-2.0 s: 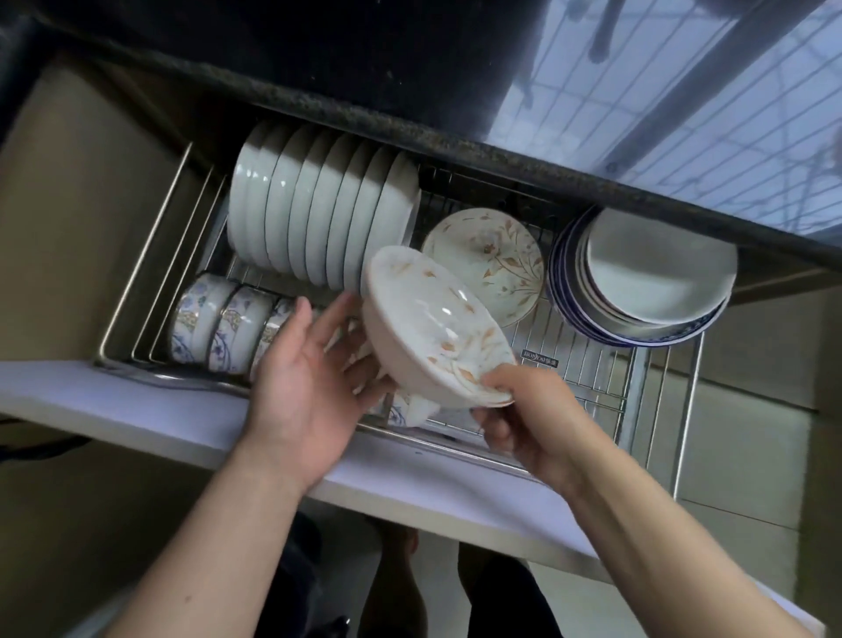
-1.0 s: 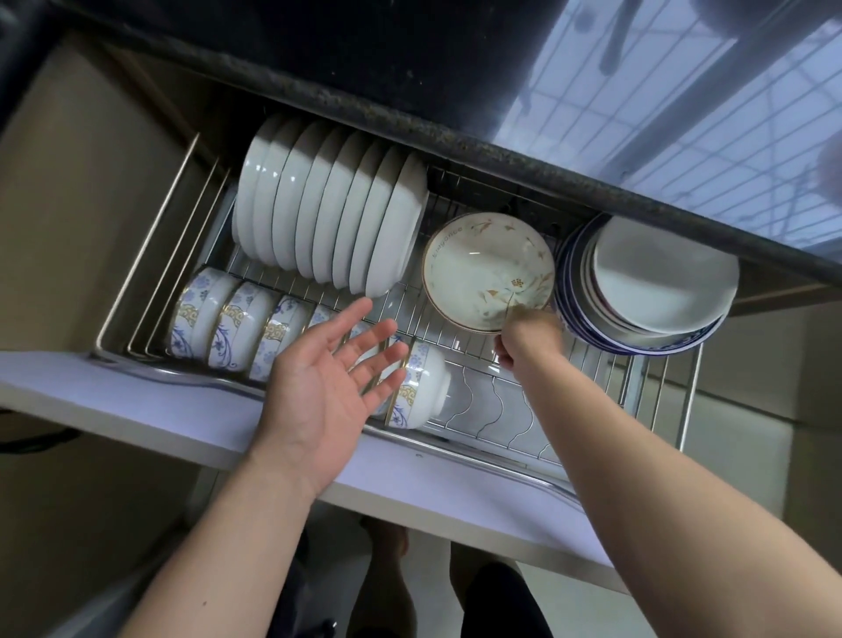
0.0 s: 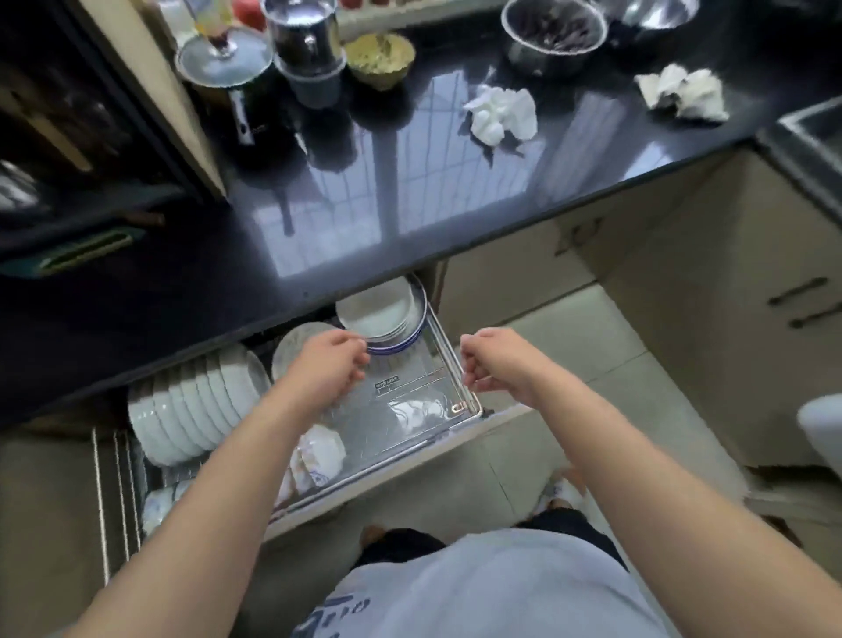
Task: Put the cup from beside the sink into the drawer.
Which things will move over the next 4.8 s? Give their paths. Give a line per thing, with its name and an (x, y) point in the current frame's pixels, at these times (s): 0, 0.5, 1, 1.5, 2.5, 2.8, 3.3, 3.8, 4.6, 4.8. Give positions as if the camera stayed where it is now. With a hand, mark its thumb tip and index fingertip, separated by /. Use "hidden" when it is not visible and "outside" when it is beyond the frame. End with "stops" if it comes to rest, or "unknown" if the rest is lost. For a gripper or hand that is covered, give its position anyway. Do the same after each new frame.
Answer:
left hand: (363, 348)/(374, 344) outside outside outside outside outside outside outside outside outside
right hand: (464, 348)/(464, 354) outside outside outside outside outside outside outside outside outside

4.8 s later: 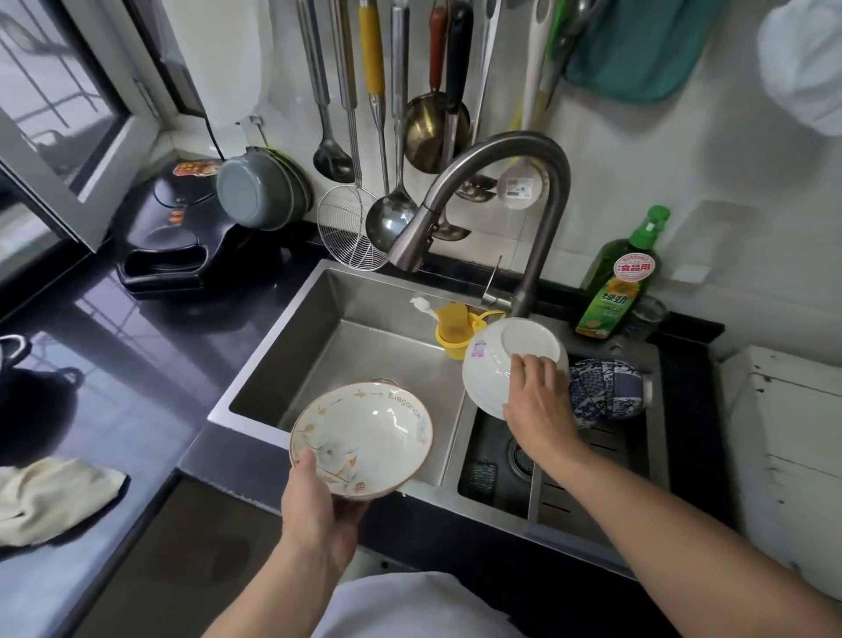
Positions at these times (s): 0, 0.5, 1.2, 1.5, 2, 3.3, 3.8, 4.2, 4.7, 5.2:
white bowl with orange leaf pattern: (362, 439) (376, 426) (166, 625) outside hidden hidden hidden hidden hidden outside
white bowl with orange leaf pattern: (513, 363) (563, 337) (281, 613) outside hidden hidden hidden hidden hidden hidden
left hand: (313, 449)/(327, 439) (335, 435)/(344, 431) outside outside unknown
right hand: (520, 413)/(523, 367) (532, 382)/(579, 341) (401, 502)/(396, 490) outside unknown

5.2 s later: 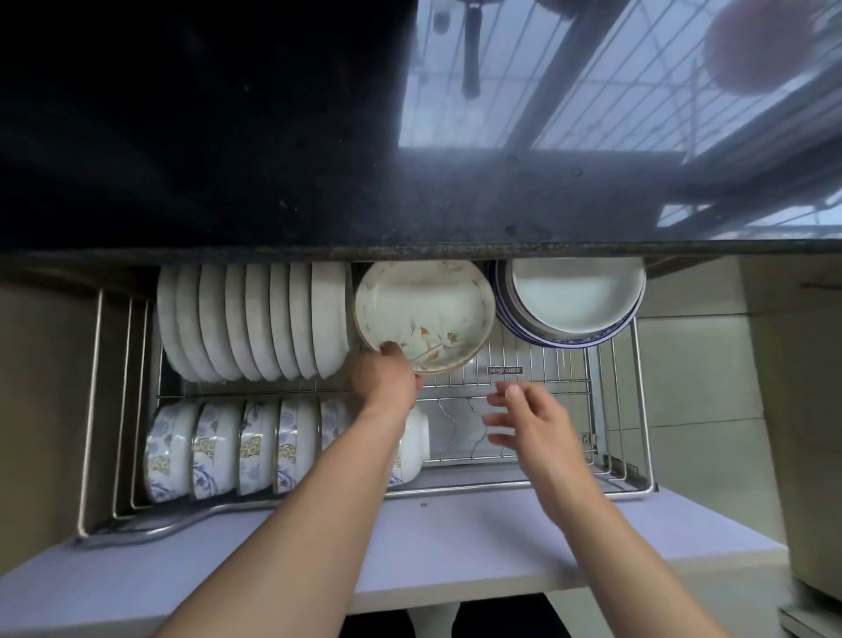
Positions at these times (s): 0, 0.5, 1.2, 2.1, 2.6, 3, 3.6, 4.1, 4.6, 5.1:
white bowl with orange leaf pattern: (424, 314) (424, 317) (491, 360) stops
left hand: (381, 346)/(387, 353) (399, 335)/(388, 359) (639, 400)/(662, 458) unknown
right hand: (512, 388)/(493, 393) (532, 389)/(512, 396) (772, 503)/(748, 512) unknown

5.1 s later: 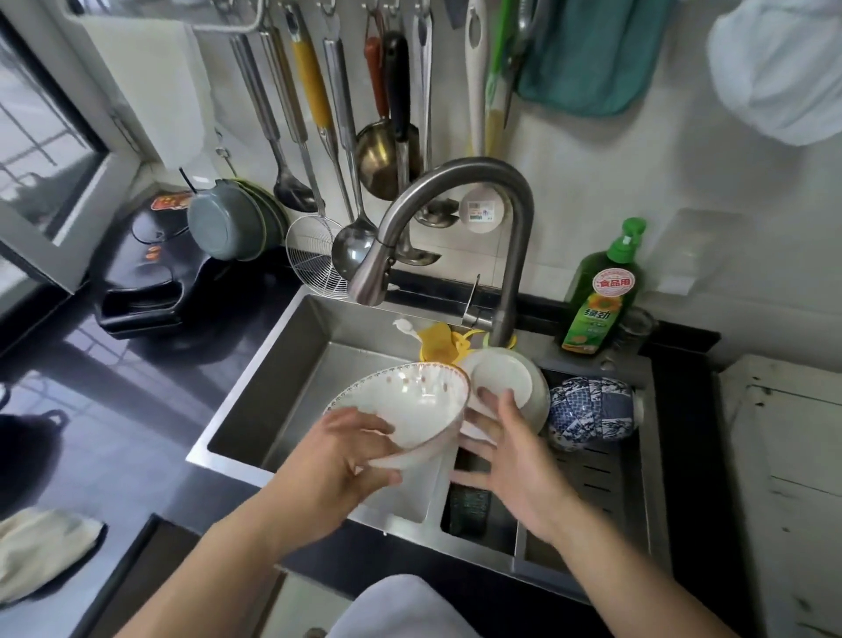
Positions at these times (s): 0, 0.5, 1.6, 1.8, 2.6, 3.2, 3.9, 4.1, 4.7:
white polka-dot bowl with orange rim: (400, 414) (385, 472) (323, 509) (326, 507) (308, 505) outside hidden hidden hidden
white polka-dot bowl with orange rim: (505, 387) (505, 387) (485, 397) (486, 396) (485, 407) outside hidden hidden hidden
left hand: (407, 471)/(403, 463) (328, 492)/(329, 450) (292, 530)/(291, 526) (295, 528)/(294, 520) (270, 528)/(277, 516) outside unknown
right hand: (498, 386)/(466, 387) (423, 450)/(409, 415) (459, 414)/(487, 344) (459, 416)/(486, 349) (523, 398)/(461, 392) (221, 573)/(133, 632) unknown

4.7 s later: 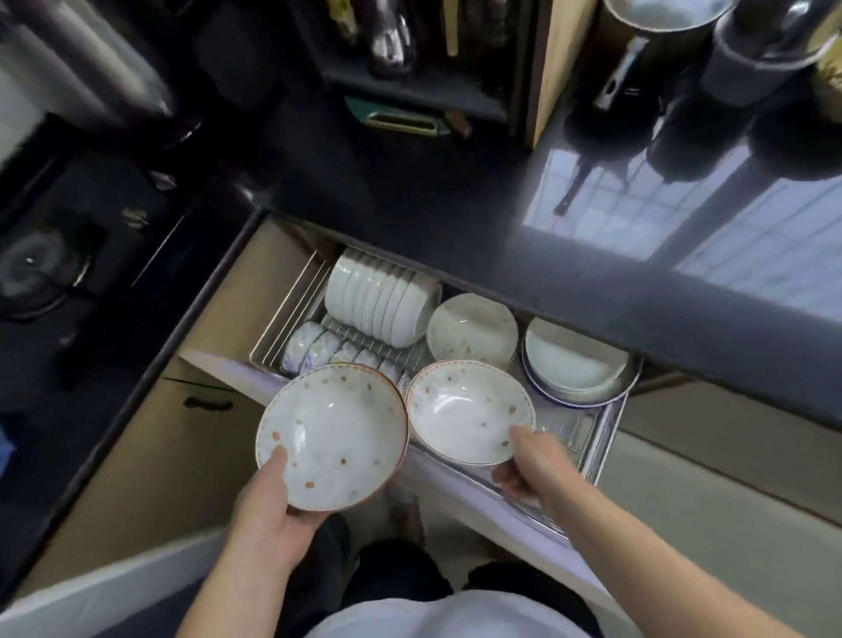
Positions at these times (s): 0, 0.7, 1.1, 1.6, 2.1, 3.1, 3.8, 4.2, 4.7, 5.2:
white polka-dot bowl with orange rim: (331, 437) (305, 344) (308, 333) (339, 356) (408, 370) (437, 317) (444, 430) hidden hidden hidden
white polka-dot bowl with orange rim: (470, 412) (468, 330) (467, 331) (444, 314) (444, 314) hidden hidden hidden hidden hidden
left hand: (286, 441)/(298, 434) (271, 341)/(284, 345) (279, 331)/(293, 335) (310, 347)/(322, 353) (374, 357)/(372, 354) (315, 385)/(323, 374) outside unknown
right hand: (519, 440)/(504, 462) (475, 372)/(485, 372) (480, 370)/(479, 377) (435, 357)/(413, 390) (474, 441)/(457, 436) (475, 377)/(463, 377) outside unknown

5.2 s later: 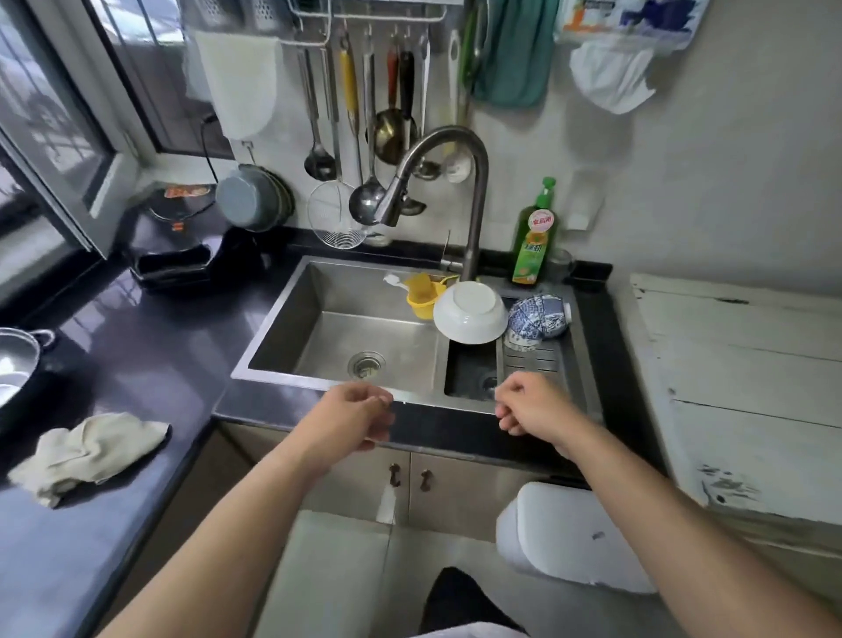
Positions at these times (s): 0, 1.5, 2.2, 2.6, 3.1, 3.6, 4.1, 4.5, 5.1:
white polka-dot bowl with orange rim: (471, 310) (469, 315) (461, 319) (413, 366) (373, 361) (375, 363) (348, 366) (259, 480) hidden
white polka-dot bowl with orange rim: hidden hidden hidden (471, 299) (471, 299) (471, 300) (463, 269) (390, 359) outside
left hand: (384, 404)/(392, 407) (391, 336)/(400, 339) (413, 283)/(420, 297) (378, 322)/(397, 329) (343, 339)/(352, 344) (344, 337)/(354, 341) (314, 355)/(321, 360) (223, 500)/(231, 499) unknown
right hand: (501, 392)/(497, 404) (503, 336)/(485, 305) (499, 305)/(484, 298) (453, 322)/(438, 332) (482, 346)/(475, 301) (495, 336)/(479, 310) (479, 297)/(479, 282) (423, 374)/(415, 367) outside

